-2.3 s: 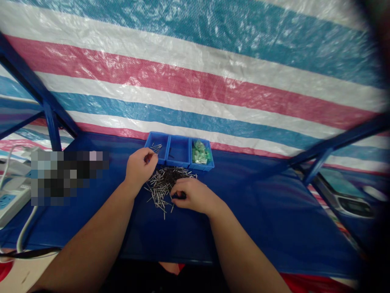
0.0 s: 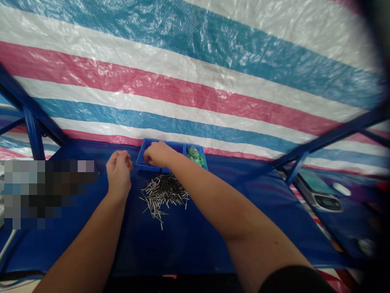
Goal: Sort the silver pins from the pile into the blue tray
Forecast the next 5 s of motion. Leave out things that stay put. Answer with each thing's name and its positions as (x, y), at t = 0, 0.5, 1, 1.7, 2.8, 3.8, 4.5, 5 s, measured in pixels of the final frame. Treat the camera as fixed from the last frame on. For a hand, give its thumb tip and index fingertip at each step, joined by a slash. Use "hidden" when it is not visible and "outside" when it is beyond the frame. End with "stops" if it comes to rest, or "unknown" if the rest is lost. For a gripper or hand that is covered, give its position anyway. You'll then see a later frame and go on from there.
silver pin: (161, 225) (161, 225) (161, 225) (162, 226) hidden (156, 157) hidden hidden
silver pin: hidden hidden hidden hidden hidden (176, 177) (171, 184) (155, 156)
left hand: (128, 151)/(126, 159) (133, 153)/(132, 160) (134, 153)/(133, 160) (143, 157)/(143, 164) (155, 165)/(154, 172) (153, 161)/(150, 158) (169, 183)/(168, 185) (150, 159)/(148, 160)
right hand: (151, 161)/(148, 162) (151, 161)/(148, 164) (163, 148)/(161, 148) (166, 220)/(164, 213) (176, 200)/(174, 199) (179, 181)/(178, 178) (175, 185)/(174, 185) (168, 203)/(167, 196)

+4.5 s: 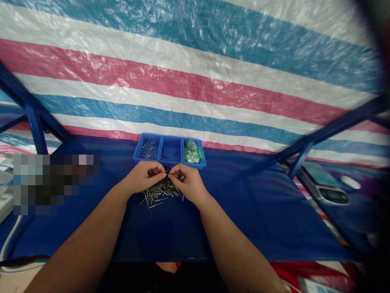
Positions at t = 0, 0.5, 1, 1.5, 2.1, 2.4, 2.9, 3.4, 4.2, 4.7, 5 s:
silver pin: (167, 175) (151, 148) hidden hidden hidden hidden hidden hidden hidden hidden hidden
silver pin: hidden hidden hidden hidden (168, 174) (168, 174) (152, 149) hidden hidden hidden hidden
silver pin: (157, 205) (157, 205) (157, 205) (157, 205) (157, 205) (157, 205) (157, 205) (157, 205) (171, 176) (155, 153) (152, 156)
left hand: (165, 174)/(164, 176) (147, 152)/(145, 153) (145, 153)/(143, 155) (146, 154)/(145, 156) (164, 172)/(165, 172) (168, 175)/(172, 172) (150, 154)/(148, 153) (155, 159)/(154, 160) (168, 177)/(168, 174) (151, 154)/(150, 154) (145, 154)/(144, 151)
right hand: (171, 176)/(170, 176) (164, 193)/(163, 187) (162, 202)/(161, 202) (163, 204)/(165, 202) (171, 178)/(169, 178) (172, 176)/(170, 176) (163, 194)/(163, 193) (166, 201)/(166, 203) (178, 179)/(176, 180) (180, 175)/(178, 175) (184, 177)/(182, 178)

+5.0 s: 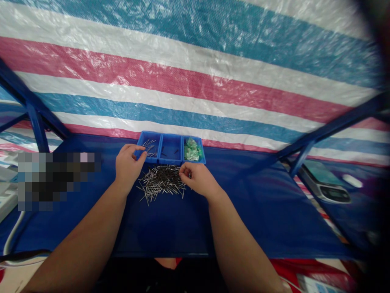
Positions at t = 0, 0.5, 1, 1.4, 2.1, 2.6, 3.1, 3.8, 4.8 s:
silver pin: (183, 194) (183, 192) (180, 178) (173, 174) hidden hidden hidden hidden hidden
silver pin: hidden hidden hidden hidden (194, 186) (189, 177) (175, 172) hidden hidden
silver pin: hidden hidden hidden hidden hidden hidden hidden (195, 180) (180, 173)
left hand: (145, 152)/(144, 149) (148, 158)/(151, 156) (164, 170)/(166, 168) (170, 175)/(171, 175) (151, 155)/(149, 156) (164, 167)/(163, 167) (171, 176)/(173, 176) (148, 156)/(150, 155) (172, 174)/(173, 174)
right hand: (183, 175)/(182, 176) (186, 192)/(189, 192) (183, 180)/(184, 180) (175, 175)/(178, 176) (195, 185)/(196, 183) (191, 181)/(188, 175) (176, 172)/(181, 171) (198, 182)/(197, 181) (183, 175)/(184, 177)

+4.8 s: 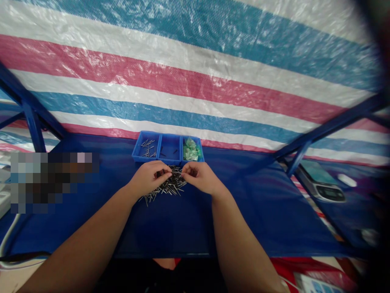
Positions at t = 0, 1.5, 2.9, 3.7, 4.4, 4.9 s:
left hand: (170, 174)/(172, 174) (156, 161)/(155, 162) (151, 157)/(148, 160) (157, 162)/(153, 165) (161, 165)/(158, 168) (170, 177)/(171, 177)
right hand: (182, 175)/(183, 177) (193, 177)/(191, 177) (184, 178)/(179, 177) (184, 177)/(181, 177) (184, 176)/(182, 176) (179, 172)/(178, 172)

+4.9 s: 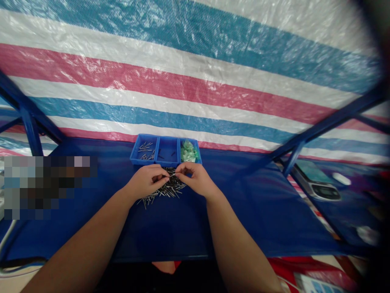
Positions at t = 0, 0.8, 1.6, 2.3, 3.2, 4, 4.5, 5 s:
silver pin: (172, 175) (152, 157) hidden hidden hidden hidden hidden hidden
silver pin: hidden hidden (170, 177) (147, 152) hidden hidden hidden hidden
silver pin: hidden hidden hidden hidden (183, 175) (171, 175) (170, 174) (151, 155)
left hand: (168, 179)/(169, 179) (151, 160)/(145, 167) (167, 178)/(169, 178) (146, 156)/(143, 161) (163, 171)/(159, 175) (166, 176)/(167, 177) (165, 176)/(168, 174) (149, 156)/(145, 157)
right hand: (176, 174)/(176, 174) (185, 176)/(182, 173) (175, 179)/(173, 178) (185, 178)/(182, 175) (187, 175)/(186, 176) (176, 176)/(176, 179) (176, 174)/(176, 176) (177, 174)/(177, 175)

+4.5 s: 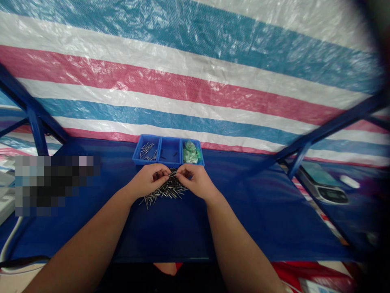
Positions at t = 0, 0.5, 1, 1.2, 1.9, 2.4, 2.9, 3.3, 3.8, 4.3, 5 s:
silver pin: (172, 175) (153, 155) hidden hidden hidden hidden hidden hidden hidden hidden hidden
silver pin: hidden (176, 172) (174, 173) (167, 162) hidden hidden hidden hidden hidden hidden hidden
left hand: (167, 177)/(170, 175) (151, 156)/(148, 157) (169, 176)/(170, 177) (161, 165)/(162, 165) (157, 162)/(154, 166) (159, 165)/(155, 169) (159, 166)/(156, 170) (160, 167)/(156, 170) (161, 167)/(156, 171) (171, 183)/(172, 179) (171, 177)/(169, 176)
right hand: (178, 175)/(178, 177) (179, 175)/(179, 175) (179, 174)/(179, 174) (182, 175)/(182, 170) (183, 178)/(182, 175) (184, 178)/(183, 177) (185, 179)/(183, 177) (186, 177)/(183, 177) (187, 178)/(185, 177) (175, 171)/(177, 171) (171, 169)/(175, 170)

